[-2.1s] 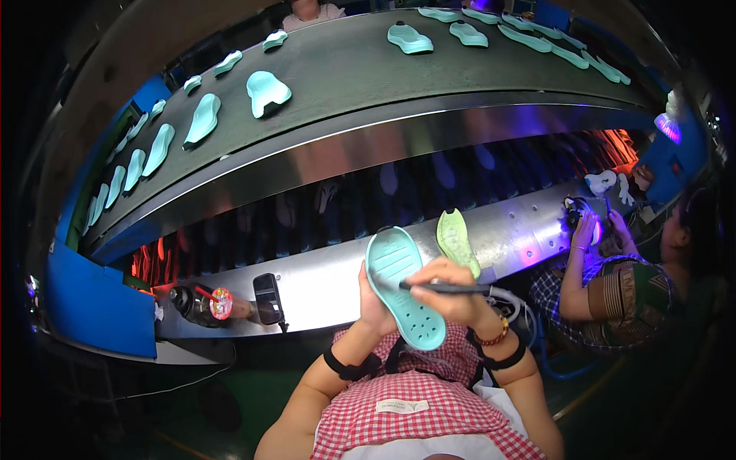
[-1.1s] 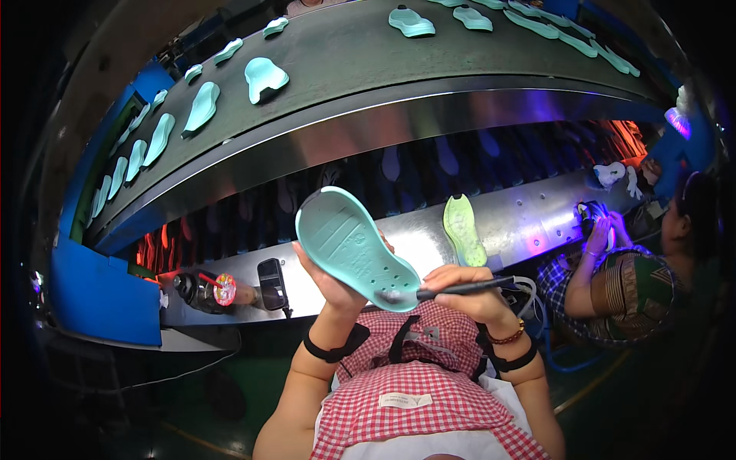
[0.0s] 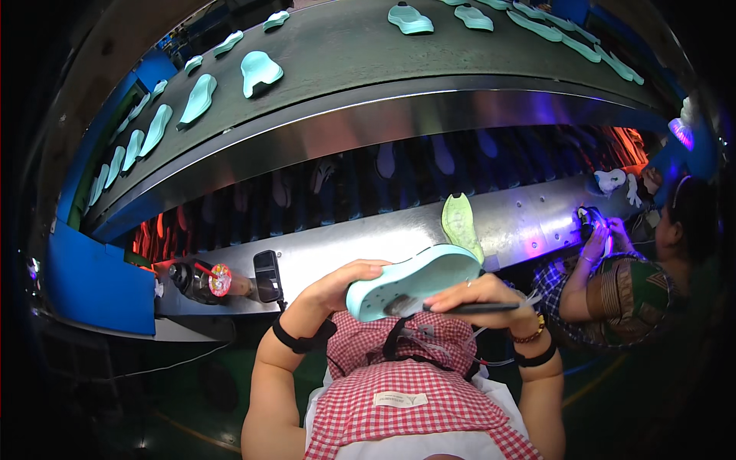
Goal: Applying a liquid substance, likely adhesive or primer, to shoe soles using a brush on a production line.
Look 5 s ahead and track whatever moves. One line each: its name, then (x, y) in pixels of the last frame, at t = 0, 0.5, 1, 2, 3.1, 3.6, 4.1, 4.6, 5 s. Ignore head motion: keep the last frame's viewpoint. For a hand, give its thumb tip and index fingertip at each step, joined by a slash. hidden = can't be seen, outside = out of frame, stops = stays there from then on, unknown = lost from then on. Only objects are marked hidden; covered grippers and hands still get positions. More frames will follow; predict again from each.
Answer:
black-handled glue brush: (454, 308) (461, 328) (425, 328) (436, 287) (455, 316) (470, 305) (458, 284) (456, 254) (436, 263)
turquoise shoe sole: (414, 282) (372, 275) (370, 266) (388, 229) (437, 270) (430, 279) (436, 257) (416, 242) (405, 237)
left hand: (376, 272)/(400, 276) (328, 238)/(373, 249) (325, 243)/(380, 231) (343, 249)/(390, 226) (409, 256)/(427, 256) (411, 266)/(423, 270) (402, 250)/(420, 251) (393, 243)/(413, 241) (386, 238)/(406, 236)
right hand: (449, 320)/(439, 309) (450, 336)/(445, 322) (415, 327)/(410, 316) (436, 293)/(427, 283) (450, 324)/(436, 314) (474, 312)/(458, 303) (450, 296)/(438, 285) (451, 252)/(449, 243) (428, 260)/(424, 247)

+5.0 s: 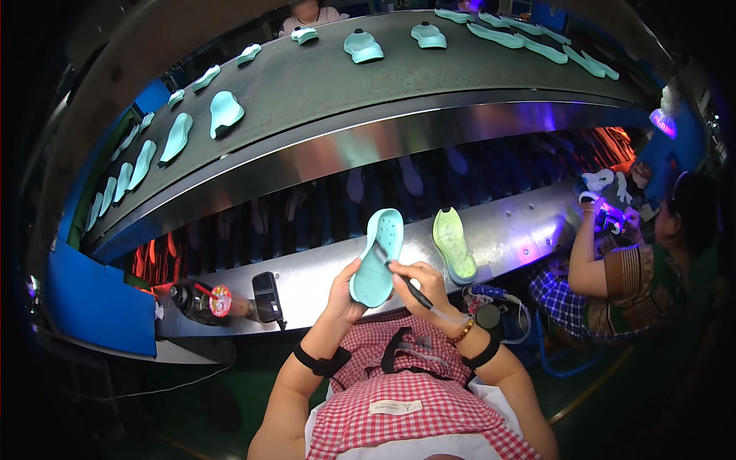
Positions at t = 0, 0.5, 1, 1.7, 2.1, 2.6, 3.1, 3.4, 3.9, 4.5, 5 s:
black-handled glue brush: (407, 283) (476, 277) (478, 272) (477, 275) (470, 275) (470, 275) (478, 274) (479, 272) (482, 272) (483, 268) (484, 253)
turquoise shoe sole: (377, 258) (332, 102) (299, 74) stops
turquoise shoe sole: (362, 46) (362, 46) (362, 46) (362, 46) (362, 46) (379, 44) (394, 44) (402, 43) (404, 48) (455, 62) (397, 264)
left hand: (359, 259)/(380, 256) (295, 117)/(331, 102) (404, 83)/(374, 69) (412, 79)/(383, 55) (392, 86)/(364, 57) (362, 44)/(359, 23) (422, 57)/(428, 36) (419, 53)/(421, 34) (409, 49)/(411, 32) (408, 97)/(395, 88) (356, 252)/(393, 256)
right hand: (398, 280)/(395, 267) (492, 268)/(474, 264) (476, 274)/(471, 261) (471, 278)/(470, 267) (463, 280)/(461, 268) (467, 278)/(464, 269) (476, 276)/(473, 269) (477, 276)/(476, 267) (480, 274)/(478, 266) (477, 271)/(476, 261) (480, 256)/(478, 247)

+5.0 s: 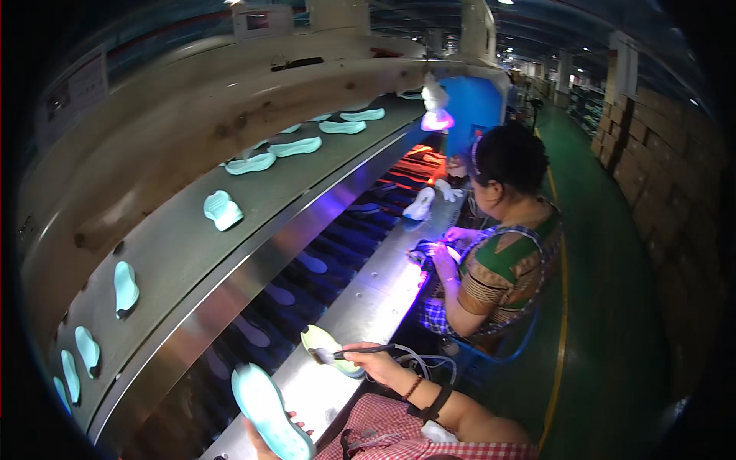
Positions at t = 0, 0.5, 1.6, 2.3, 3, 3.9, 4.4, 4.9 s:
black-handled glue brush: (350, 352) (326, 393) (315, 413) (335, 426) (339, 433) (359, 428) (341, 439) (320, 415)
turquoise shoe sole: (270, 414) (303, 421) (284, 431) (242, 433) (285, 403) (276, 435) (268, 426) (248, 428)
left hand: (248, 416)/(278, 402) (268, 422)/(296, 398) (252, 426)/(277, 403) (215, 455)/(231, 408) (268, 418)/(287, 403) (232, 431)/(263, 418) (240, 432)/(264, 399) (217, 439)/(243, 399)
right hand: (348, 357)/(342, 350) (323, 399)/(314, 395) (316, 432)/(302, 429) (333, 431)/(317, 427) (341, 439)/(324, 438) (360, 436)/(344, 433) (335, 441)/(322, 437) (326, 432)/(310, 426)

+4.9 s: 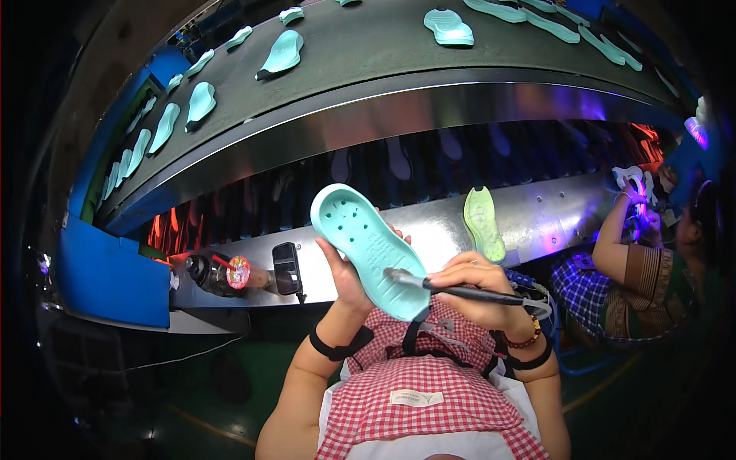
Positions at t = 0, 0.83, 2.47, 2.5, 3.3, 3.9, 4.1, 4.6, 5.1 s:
black-handled glue brush: (453, 290) (447, 293) (486, 292) (484, 288) (459, 274) (456, 231) (437, 251) (466, 270) (464, 273)
turquoise shoe sole: (370, 253) (394, 219) (428, 276) (428, 276) (435, 241) (424, 244) (421, 247) (421, 236) (427, 230)
left hand: (313, 240)/(381, 215) (351, 246)/(400, 224) (406, 266)/(424, 266) (406, 265)/(423, 265) (404, 244)/(427, 241) (405, 245)/(424, 243) (408, 243)/(424, 240) (392, 237)/(419, 237) (397, 232)/(425, 231)
right hand: (440, 309)/(434, 293) (439, 296)/(431, 285) (483, 303)/(467, 291) (483, 302)/(469, 289) (455, 277)/(449, 266) (449, 240)/(450, 223) (428, 259)/(436, 236) (469, 272)/(453, 263) (467, 271)/(455, 262)

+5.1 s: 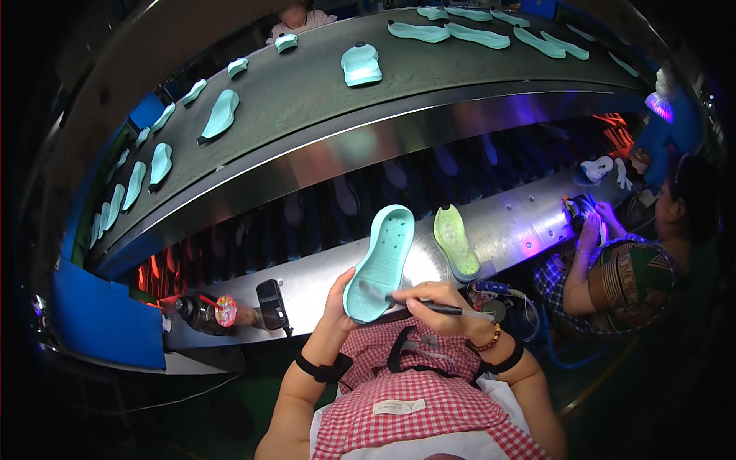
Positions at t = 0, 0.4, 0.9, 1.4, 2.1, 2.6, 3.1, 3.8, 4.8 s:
black-handled glue brush: (416, 302) (468, 257) (491, 268) (491, 257) (424, 256) (421, 288) (420, 305) (433, 288) (439, 295)
turquoise shoe sole: (379, 263) (305, 89) (285, 90) stops
turquoise shoe sole: (361, 64) (361, 64) (351, 66) (366, 115) (397, 286) (373, 282) (360, 274) (340, 262) (405, 251)
left hand: (352, 268)/(381, 263) (286, 125)/(316, 104) (379, 91)/(358, 78) (361, 161)/(347, 141) (353, 267)/(400, 256) (331, 264)/(377, 253) (316, 259)/(375, 245) (291, 261)/(347, 235) (365, 267)/(396, 264)
right hand: (419, 300)/(406, 293) (503, 256)/(481, 249) (493, 269)/(488, 259) (491, 260)/(490, 250) (413, 263)/(409, 252) (412, 304)/(404, 292) (411, 315)/(399, 303) (425, 313)/(417, 299) (430, 318)/(418, 306)

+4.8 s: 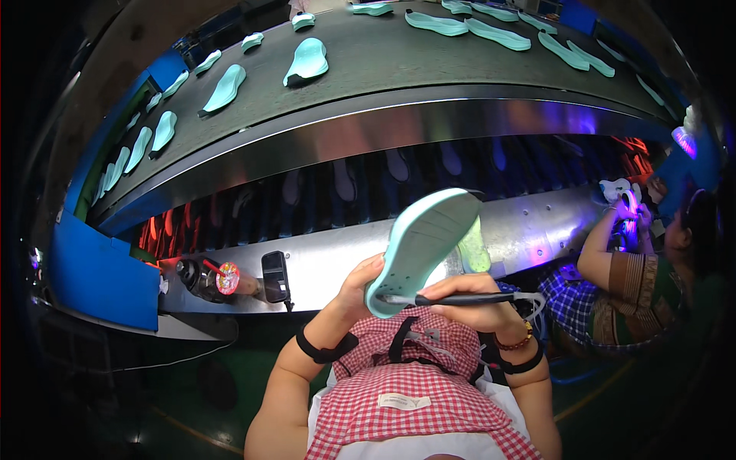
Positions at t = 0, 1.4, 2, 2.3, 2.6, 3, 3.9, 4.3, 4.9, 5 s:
black-handled glue brush: (449, 299) (473, 286) (453, 269) (459, 298) (461, 288) (461, 283) (461, 291) (475, 307) (493, 308) (496, 288)
turquoise shoe sole: (421, 250) (417, 268) (408, 264) (392, 260) (387, 250) (392, 234) (414, 209) (453, 258) (446, 278) (447, 276)
left hand: (376, 258)/(408, 257) (369, 255)/(395, 263) (366, 235)/(419, 233) (348, 234)/(404, 225) (338, 225)/(400, 209) (343, 228)/(400, 210) (377, 222)/(418, 208) (428, 245)/(447, 249) (435, 265)/(442, 273) (432, 262)/(441, 270)
right hand: (435, 321)/(425, 308) (467, 304)/(460, 292) (440, 283)/(437, 272) (444, 305)/(439, 293) (443, 306)/(439, 292) (456, 293)/(450, 281) (448, 307)/(444, 293) (471, 316)/(460, 306) (492, 311)/(479, 304) (496, 303)/(484, 295)

